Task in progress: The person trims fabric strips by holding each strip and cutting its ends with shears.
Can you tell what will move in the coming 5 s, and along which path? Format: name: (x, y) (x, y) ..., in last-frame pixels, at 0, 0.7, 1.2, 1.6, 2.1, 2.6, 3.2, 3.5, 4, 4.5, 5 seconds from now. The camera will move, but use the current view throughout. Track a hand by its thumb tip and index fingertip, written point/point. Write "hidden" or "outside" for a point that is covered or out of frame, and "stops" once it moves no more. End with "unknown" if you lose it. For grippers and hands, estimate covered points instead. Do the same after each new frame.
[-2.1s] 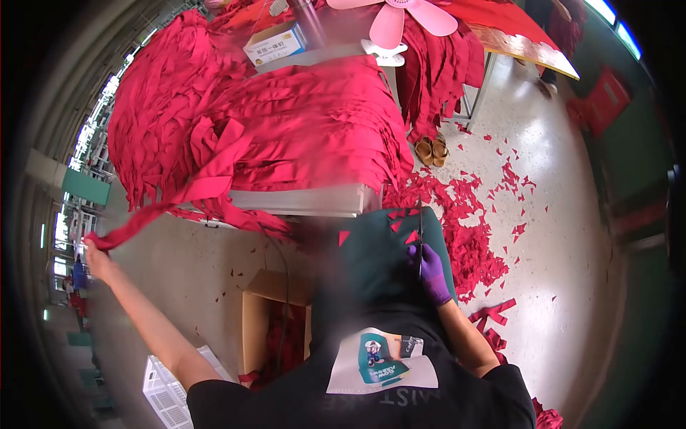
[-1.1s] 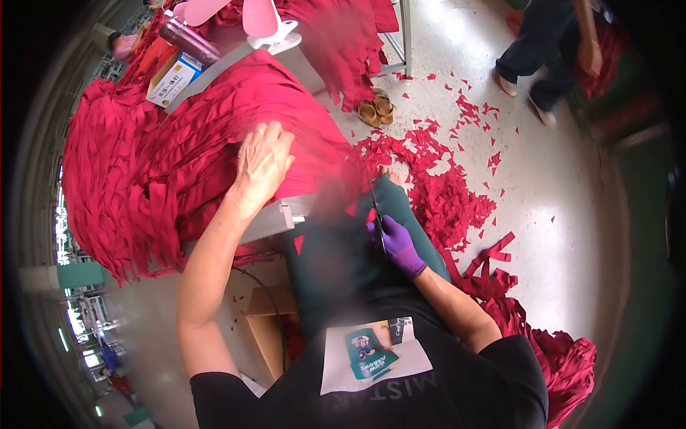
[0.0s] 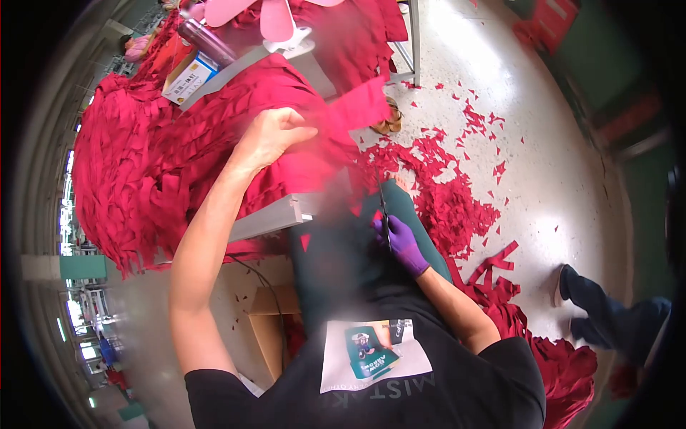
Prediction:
large black shears: (385, 214) (348, 157) (345, 160) (372, 163) (391, 180) (391, 193) (373, 221) (351, 249) (352, 243) (359, 241) (363, 242)
red fabric strip: (332, 120) (263, 184) (229, 222) (231, 223) (238, 226) (241, 225) (237, 222) (240, 224) (241, 223) (245, 223) (250, 224)
left hand: (312, 132)/(306, 130) (277, 189)/(278, 174) (292, 185)/(294, 188) (302, 199)/(306, 191) (316, 207)/(317, 201) (321, 212)/(320, 206) (310, 201)/(311, 197) (316, 202)/(316, 196) (322, 207)/(321, 200) (333, 212)/(332, 208) (339, 214)/(337, 210)
right hand: (376, 224)/(378, 229) (319, 180)/(314, 177) (305, 204)/(317, 188) (322, 194)/(335, 178) (336, 211)/(347, 192) (339, 219)/(348, 204) (350, 262)/(347, 229) (345, 287)/(337, 259) (345, 267)/(342, 260) (352, 268)/(354, 261) (357, 264)/(360, 261)

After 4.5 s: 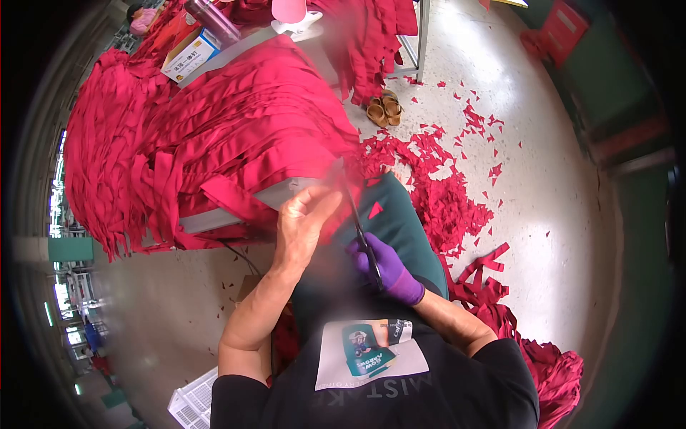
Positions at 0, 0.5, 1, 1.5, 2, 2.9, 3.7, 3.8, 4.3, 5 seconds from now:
large black shears: (360, 231) (364, 232) (374, 214) (385, 200) (389, 199) (365, 121) (348, 95) (344, 103) (313, 142) (325, 158)
red fabric strip: (243, 205) (248, 206) (246, 231) (153, 261) hidden hidden hidden hidden hidden hidden
red fabric strip: hidden hidden hidden hidden hidden (287, 151) (260, 167) (248, 175) (197, 219) (202, 227)
left hand: (338, 199)/(337, 194) (343, 201)/(341, 197) (153, 242)/(155, 234) (95, 272)/(86, 272) (306, 167)/(311, 143) (294, 148)/(297, 142) (273, 163)/(273, 154) (259, 164)/(263, 148) (255, 209)/(257, 191) (262, 204)/(267, 193)
right hand: (352, 259)/(354, 251) (357, 254)/(360, 252) (366, 235)/(374, 230) (373, 218)/(381, 214) (377, 214)/(383, 210) (332, 159)/(333, 149) (314, 145)/(315, 129) (313, 147)/(308, 136) (273, 196)/(282, 169) (282, 202)/(290, 177)

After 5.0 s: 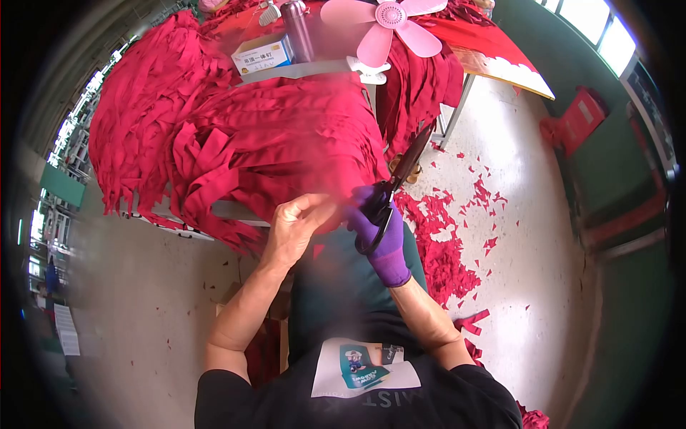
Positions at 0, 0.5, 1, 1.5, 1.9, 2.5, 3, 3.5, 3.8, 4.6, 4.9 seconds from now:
large black shears: (391, 188) (393, 187) (371, 235) (359, 251) (360, 250) (362, 247) (368, 247) (400, 228) (381, 208) (416, 191) (419, 192)
red fabric strip: (263, 209) (270, 204) (266, 204) (271, 209) (270, 209) (275, 209) (273, 212) (186, 215) hidden hidden hidden
left hand: (331, 207)/(335, 200) (333, 200)/(336, 198) (326, 193)/(329, 191) (335, 203)/(339, 204) (335, 204)/(338, 204) (345, 213)/(343, 211) (340, 214)/(341, 215) (110, 215)/(102, 207) (291, 178)/(293, 170) (369, 164)/(365, 160) (371, 191)/(369, 186)
right hand: (345, 211)/(356, 194) (348, 206)/(360, 193) (352, 262)/(351, 244) (349, 269)/(344, 255) (351, 268)/(351, 265) (357, 267)/(354, 262) (358, 267)/(359, 269) (386, 236)/(381, 239) (371, 209)/(364, 209) (386, 206)/(387, 205) (390, 206)/(389, 206)

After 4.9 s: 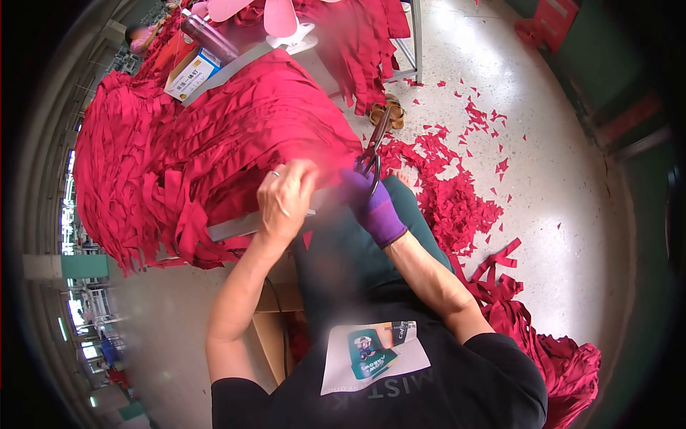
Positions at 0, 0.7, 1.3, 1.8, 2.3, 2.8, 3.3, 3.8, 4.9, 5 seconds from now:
large black shears: (373, 150) (382, 160) (324, 137) (281, 153) (294, 152) (294, 158) (308, 147) (304, 161) (323, 171) (323, 171)
red fabric strip: (311, 172) (286, 178) (218, 180) (216, 202) (214, 212) (212, 218) (207, 233) (210, 225) (216, 227) (217, 227)
left hand: (312, 173)/(307, 168) (287, 172)/(280, 174) (210, 167)/(217, 159) (235, 199)/(240, 184) (242, 201)/(247, 195) (246, 205)/(246, 197) (185, 238)/(186, 230) (248, 205)/(247, 200) (261, 204)/(263, 197) (262, 205)/(264, 197)
right hand: (344, 178)/(346, 177) (355, 172)/(352, 173) (288, 175)/(294, 166) (252, 195)/(260, 175) (263, 198)/(268, 169) (263, 199)/(270, 179) (286, 170)/(294, 157) (274, 197)/(274, 180) (281, 204)/(295, 184) (281, 204)/(295, 184)

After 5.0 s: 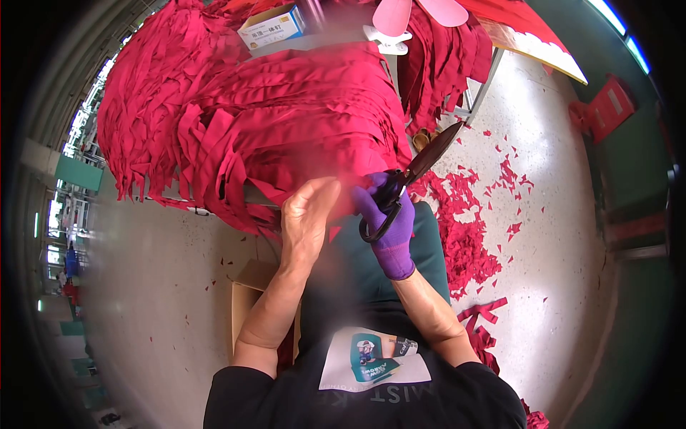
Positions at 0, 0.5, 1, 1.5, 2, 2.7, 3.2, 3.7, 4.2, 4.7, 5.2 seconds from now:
large black shears: (405, 179) (386, 215) (374, 216) (374, 215) (378, 220) (382, 227) (415, 214) (426, 195) (392, 186) (448, 208) (411, 191)
red fabric strip: (273, 190) (260, 178) (271, 188) (269, 187) (279, 190) (281, 191) (223, 202) hidden hidden hidden hidden
left hand: (336, 187)/(337, 180) (319, 156)/(321, 154) (340, 163)/(346, 158) (340, 162)/(345, 159) (349, 174)/(352, 172) (353, 180)/(357, 179) (134, 212)/(141, 204) (313, 206)/(309, 182) (379, 213)/(399, 182) (390, 224)/(407, 205) (352, 188)/(353, 177)
right hand: (353, 194)/(370, 180) (367, 246)/(364, 223) (362, 248)/(359, 227) (363, 242)/(367, 238) (365, 243)/(367, 234) (367, 249)/(375, 242) (403, 221)/(396, 223) (389, 199)/(388, 196) (376, 196)/(380, 191) (422, 225)/(414, 222) (406, 180)/(394, 184)

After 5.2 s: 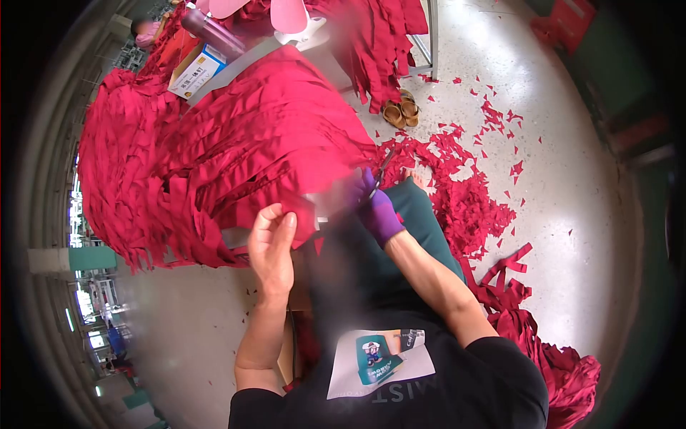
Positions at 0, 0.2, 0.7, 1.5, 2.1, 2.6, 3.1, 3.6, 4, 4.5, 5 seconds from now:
large black shears: (377, 180) (384, 166) (370, 156) (272, 224) (321, 197) (336, 202) (344, 210) (349, 211) (341, 263) stops
red fabric strip: (284, 214) (260, 220) (248, 216) (192, 276) (221, 284) (235, 281) (240, 282) (242, 280) (235, 274) (243, 276) (243, 279)
left hand: (288, 219)/(287, 206) (256, 224)/(253, 209) (306, 199)/(302, 183) (194, 258)/(199, 258) (262, 246)/(266, 236) (283, 246)/(282, 243) (286, 243)/(286, 243) (295, 245)/(296, 240) (274, 233)/(278, 230) (292, 236)/(294, 235) (291, 234)/(294, 233)
right hand: (367, 172)/(358, 180) (362, 169)/(360, 172) (325, 189)/(335, 176) (259, 265)/(260, 244) (276, 246)/(285, 215) (295, 245)/(303, 216) (302, 242)/(310, 221) (309, 239)/(316, 220) (334, 304)/(329, 268) (331, 298)/(328, 277) (333, 294)/(338, 280)

